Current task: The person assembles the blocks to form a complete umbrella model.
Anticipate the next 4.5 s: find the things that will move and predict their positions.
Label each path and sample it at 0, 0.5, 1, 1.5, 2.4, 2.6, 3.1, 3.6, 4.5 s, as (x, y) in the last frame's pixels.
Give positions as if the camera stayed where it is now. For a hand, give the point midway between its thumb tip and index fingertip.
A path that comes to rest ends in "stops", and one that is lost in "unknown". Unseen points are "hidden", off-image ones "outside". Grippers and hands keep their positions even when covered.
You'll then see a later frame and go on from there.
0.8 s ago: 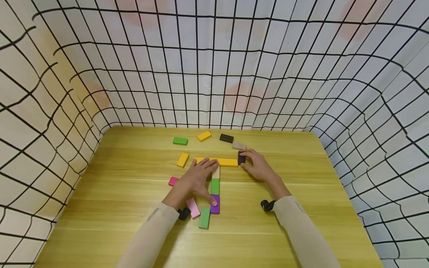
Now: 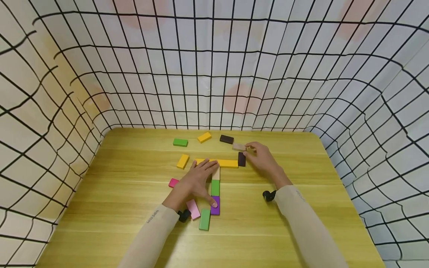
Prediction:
right hand: (247, 150) (245, 146) (245, 147) (245, 146) (239, 146) stops

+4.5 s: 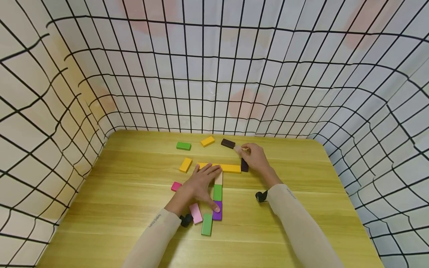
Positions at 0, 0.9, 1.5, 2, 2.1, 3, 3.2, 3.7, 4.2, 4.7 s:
right hand: (242, 149) (235, 145) (233, 146) (231, 144) (231, 144) (231, 145) (231, 145) (235, 144) (237, 154) (238, 157)

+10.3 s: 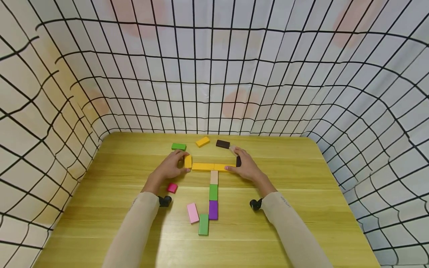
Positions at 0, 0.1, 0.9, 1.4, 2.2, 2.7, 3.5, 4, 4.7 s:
bright green block: (179, 147) (179, 147) (179, 147) (179, 147) (178, 147) (178, 147) (187, 148) (193, 148) (195, 148)
left hand: (193, 162) (193, 162) (192, 160) (184, 149) (182, 147) (180, 148) (189, 148) (195, 148) (197, 150)

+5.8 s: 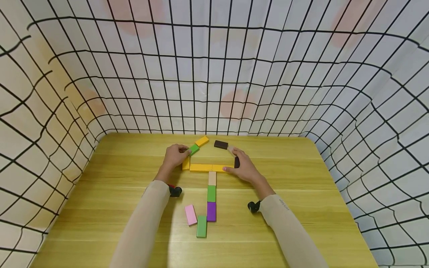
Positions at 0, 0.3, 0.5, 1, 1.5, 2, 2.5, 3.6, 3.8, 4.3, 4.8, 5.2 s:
left hand: (193, 150) (193, 150) (193, 150) (193, 148) (197, 143) (208, 145) (208, 148) (210, 152) (211, 154) (211, 157) unknown

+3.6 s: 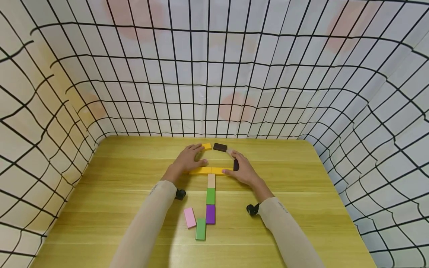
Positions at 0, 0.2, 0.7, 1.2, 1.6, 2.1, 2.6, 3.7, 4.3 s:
right hand: (230, 161) (230, 160) (230, 160) (225, 155) (221, 156) (221, 156) (221, 154) (230, 156) (232, 158)

